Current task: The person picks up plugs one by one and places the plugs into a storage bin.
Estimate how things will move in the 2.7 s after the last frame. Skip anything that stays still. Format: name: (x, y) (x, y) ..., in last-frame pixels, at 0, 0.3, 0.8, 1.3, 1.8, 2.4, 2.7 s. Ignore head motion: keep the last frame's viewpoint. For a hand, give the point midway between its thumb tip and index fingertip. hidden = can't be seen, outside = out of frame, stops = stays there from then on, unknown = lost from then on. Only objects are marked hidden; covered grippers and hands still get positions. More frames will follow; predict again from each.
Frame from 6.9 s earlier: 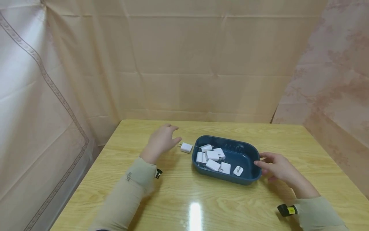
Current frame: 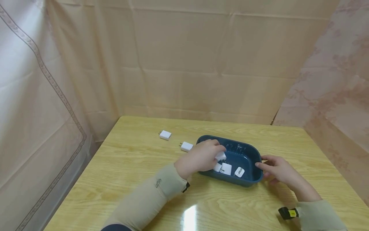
white charger plug: (221, 156) (225, 160) (227, 164) (231, 168) stops
left hand: (222, 156) (226, 161) (228, 165) (229, 164) (227, 163) (213, 144) (204, 137)

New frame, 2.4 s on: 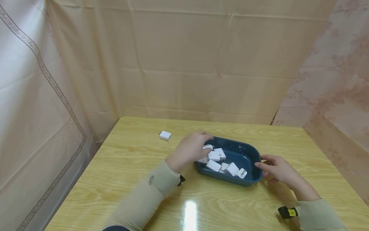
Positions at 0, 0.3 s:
left hand: (213, 144) (204, 137)

